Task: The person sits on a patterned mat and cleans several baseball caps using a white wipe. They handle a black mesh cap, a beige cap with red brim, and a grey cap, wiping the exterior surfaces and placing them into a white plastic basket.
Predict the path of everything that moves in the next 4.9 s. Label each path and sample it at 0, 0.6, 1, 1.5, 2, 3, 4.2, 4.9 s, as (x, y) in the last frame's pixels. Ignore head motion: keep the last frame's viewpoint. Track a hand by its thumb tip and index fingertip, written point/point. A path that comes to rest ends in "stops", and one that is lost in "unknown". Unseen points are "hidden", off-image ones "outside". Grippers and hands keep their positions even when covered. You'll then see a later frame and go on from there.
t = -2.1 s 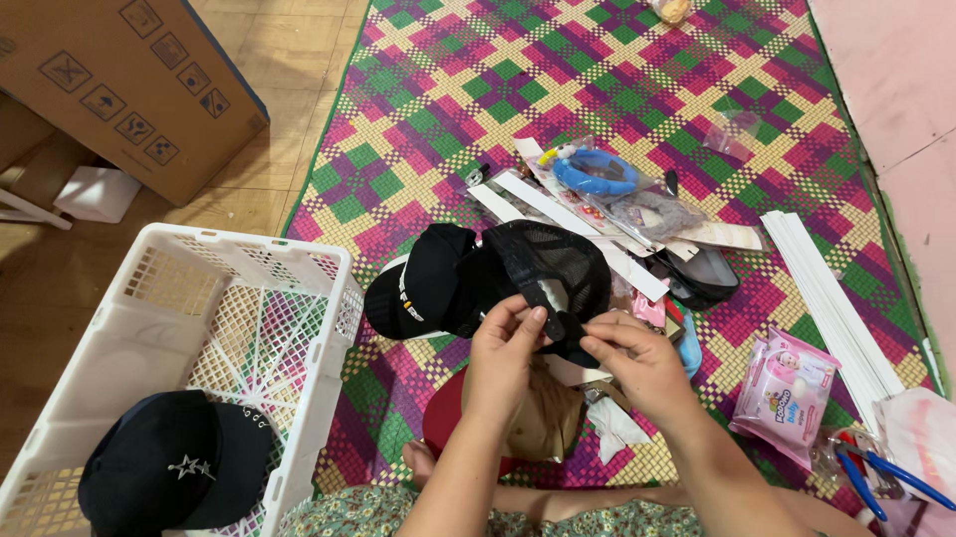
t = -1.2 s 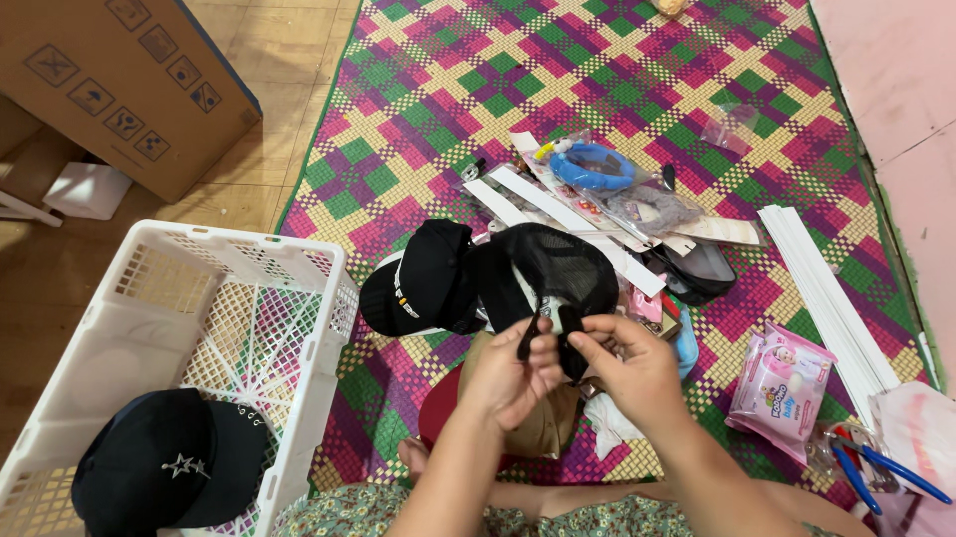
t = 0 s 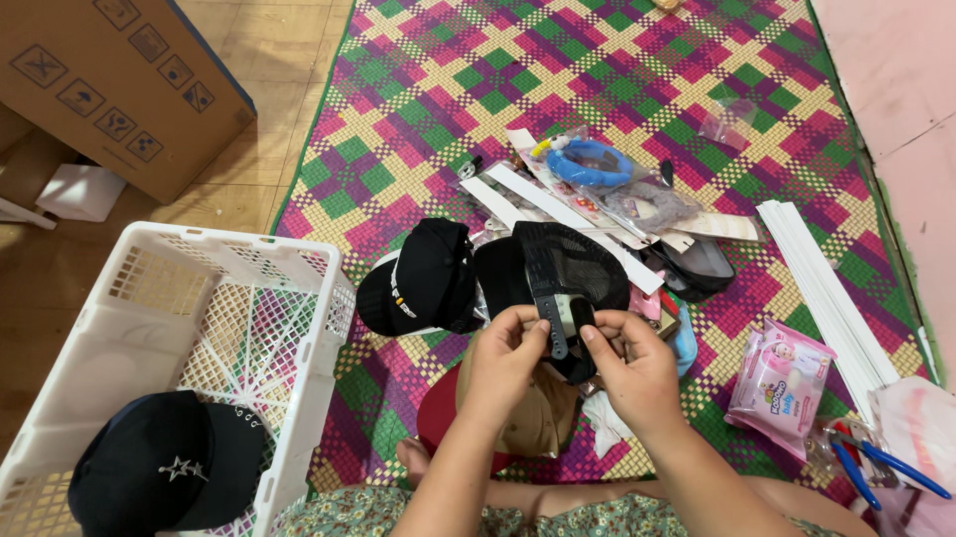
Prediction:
black mesh cap with grey front: (556, 280) (558, 289) (574, 310) (577, 313) (555, 286) (548, 284) (556, 291) (535, 292)
left hand: (545, 325)/(553, 317) (543, 324)/(538, 311) (542, 336)/(549, 321) (558, 349)/(569, 331) (557, 331)/(557, 327) (531, 313)/(527, 308) (559, 331)/(554, 330) (484, 310)/(495, 308)
right hand: (589, 333)/(587, 321) (572, 348)/(579, 326) (577, 341)/(572, 337) (592, 351)/(585, 339) (583, 344)/(578, 318) (588, 330)/(592, 317) (577, 344)/(574, 331) (559, 379)/(573, 353)

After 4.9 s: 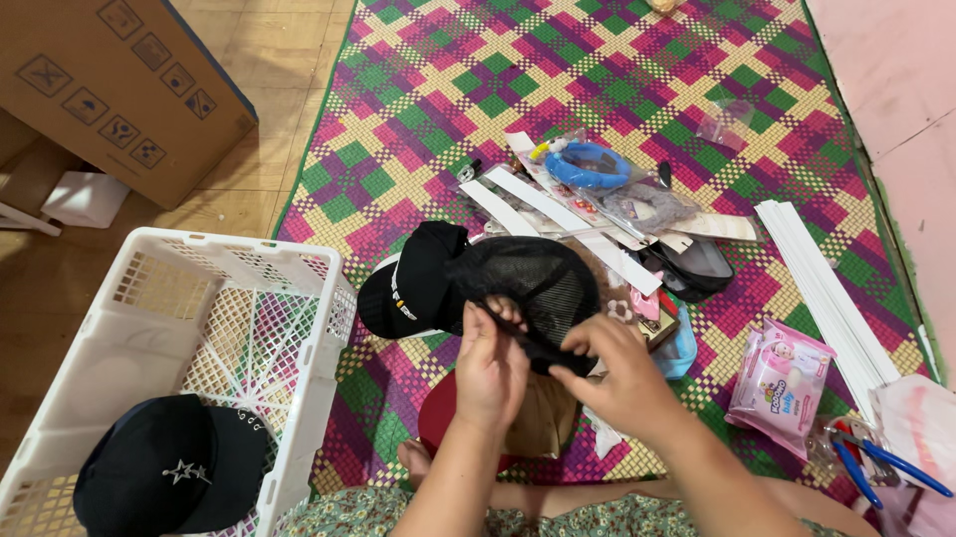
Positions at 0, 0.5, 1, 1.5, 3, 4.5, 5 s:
black mesh cap with grey front: (530, 291) (543, 282) (534, 282) (555, 281) (556, 285) (549, 285) (547, 284)
left hand: (480, 309)/(491, 307) (505, 317)/(516, 313) (496, 323)/(516, 311) (556, 336)/(552, 321) (525, 327)/(526, 326) (536, 318)/(529, 322) (528, 318)/(524, 323)
right hand: (556, 376)/(569, 350) (608, 340)/(606, 336) (580, 345)/(573, 333) (591, 325)/(602, 328) (582, 330)/(598, 336) (591, 318)/(585, 328) (581, 325)/(568, 337)

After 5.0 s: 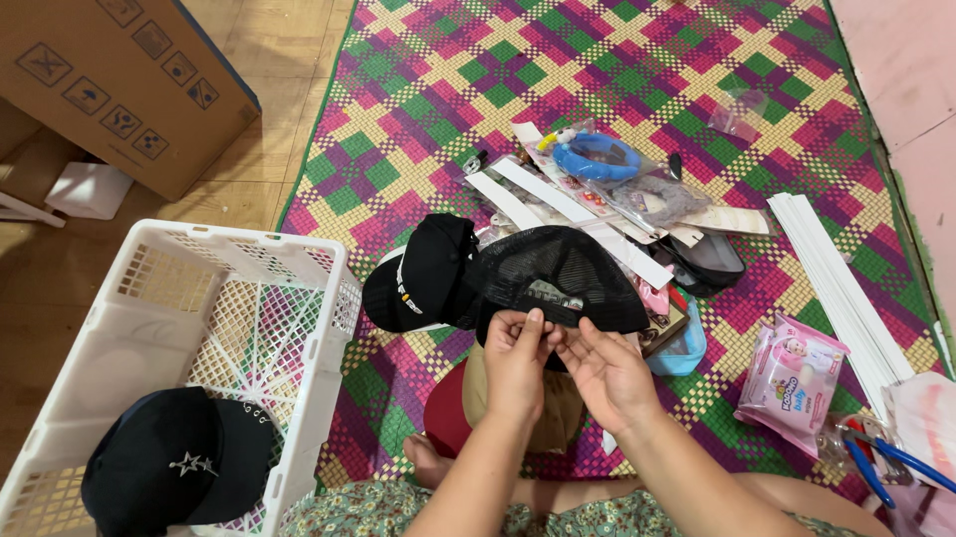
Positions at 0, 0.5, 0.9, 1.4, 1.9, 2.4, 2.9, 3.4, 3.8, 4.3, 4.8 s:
left hand: (535, 314)/(531, 319) (546, 315)/(538, 318) (556, 316)/(559, 322) (555, 320)/(560, 327) (556, 317)/(562, 323) (545, 315)/(550, 325) (556, 319)/(560, 328) (558, 319)/(559, 329) (557, 322)/(564, 328) (555, 319)/(563, 319) (546, 318)/(548, 327)

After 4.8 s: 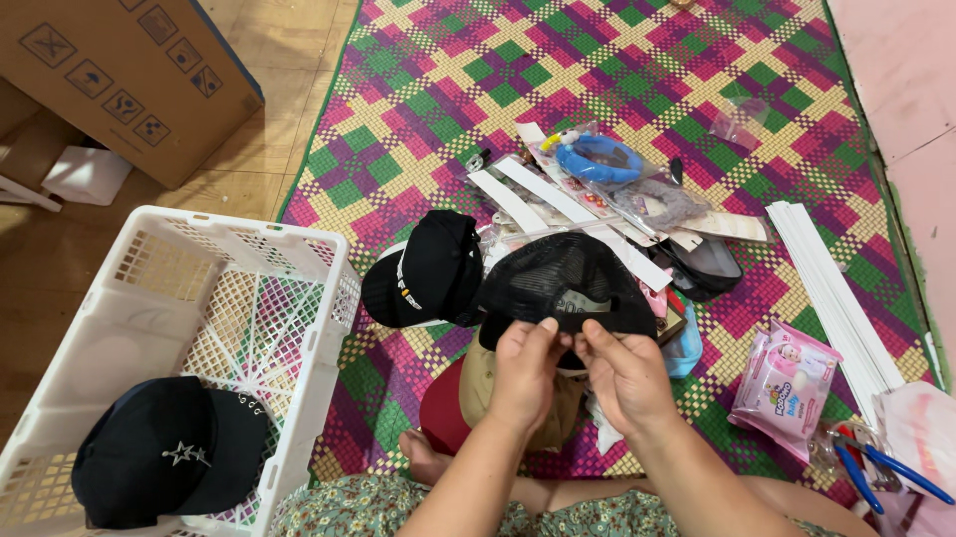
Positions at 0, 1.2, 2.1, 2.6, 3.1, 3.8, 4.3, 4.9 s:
black mesh cap with grey front: (566, 286) (577, 292) (571, 287) (565, 284) (558, 281) (546, 290) (547, 397) (558, 318)
left hand: (551, 318)/(551, 327) (574, 336)/(582, 335) (575, 327)/(581, 326) (554, 320)/(558, 309) (509, 313)/(517, 294) (482, 313)/(497, 305) (498, 323)/(530, 316) (482, 293)/(512, 262)
right hand: (595, 327)/(583, 332) (594, 334)/(594, 325) (602, 328)/(593, 330) (603, 321)/(592, 322) (627, 308)/(599, 305) (602, 338)/(593, 313) (586, 309)/(565, 294) (612, 305)/(596, 296)

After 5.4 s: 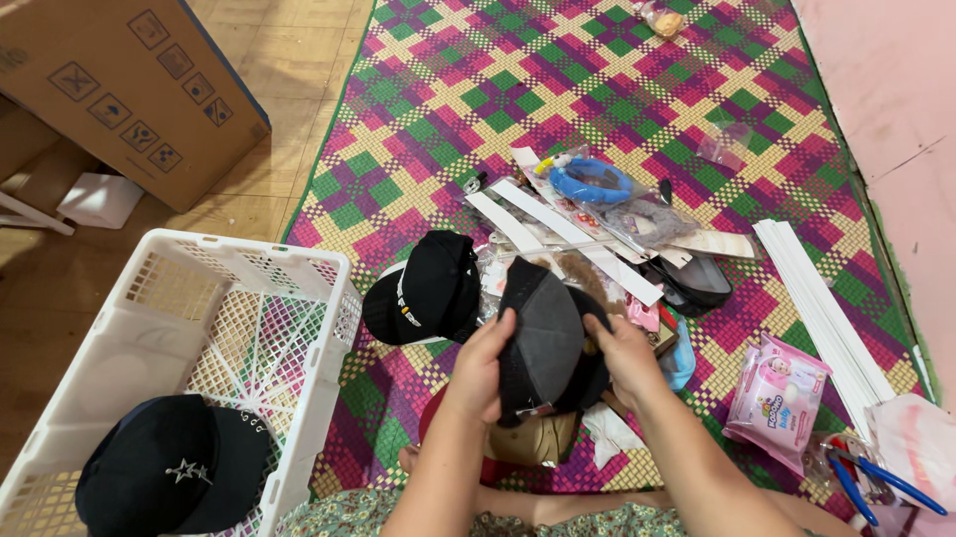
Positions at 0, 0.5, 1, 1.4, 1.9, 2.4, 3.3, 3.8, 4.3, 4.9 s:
black mesh cap with grey front: (547, 340) (564, 315) (531, 307) (400, 325) (213, 433) (200, 477) (157, 480) (185, 467) stops
left hand: (505, 314)/(536, 311) (554, 358)/(551, 355) (474, 305)/(488, 297) (298, 330)/(320, 335) (102, 478)/(121, 465) (107, 506)/(95, 498) (177, 493)/(115, 467) (272, 408)/(238, 380) (508, 348)/(486, 320) (515, 360)/(505, 338)
right hand: (588, 317)/(576, 319) (610, 322)/(605, 306) (588, 333)/(572, 319) (480, 353)/(471, 338) (285, 443)/(295, 399) (250, 477)/(251, 434) (212, 508)/(188, 462) (288, 415)/(276, 389) (512, 375)/(507, 348) (543, 376)/(540, 359)

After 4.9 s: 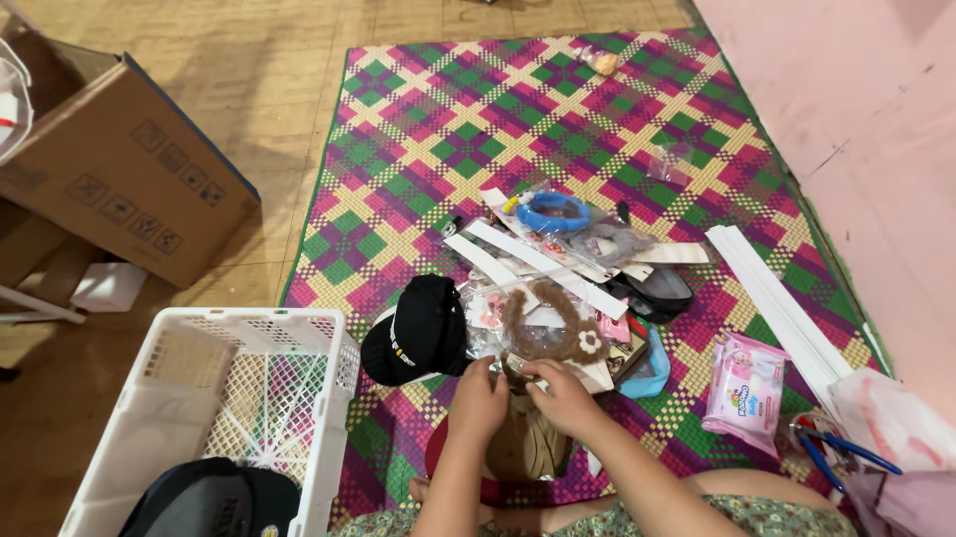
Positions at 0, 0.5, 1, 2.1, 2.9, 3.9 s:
beige cap with red brim: (515, 442) (507, 433) (510, 428) (471, 293) (458, 295) (486, 302)
white wipe: (595, 462) hidden hidden hidden (588, 407) (489, 386)
grey cap with dark brim: hidden hidden hidden (491, 438) (513, 401) (513, 401)
left hand: (502, 376)/(490, 357) (492, 380)/(479, 362) (490, 378)/(471, 367) (432, 325)/(439, 311) (419, 334)/(451, 309) (449, 353)/(494, 329)
right hand: (530, 388)/(526, 373) (521, 395)/(522, 383) (513, 405)/(526, 397) (517, 451)/(523, 413) (598, 401)/(590, 391) (509, 406)/(495, 398)

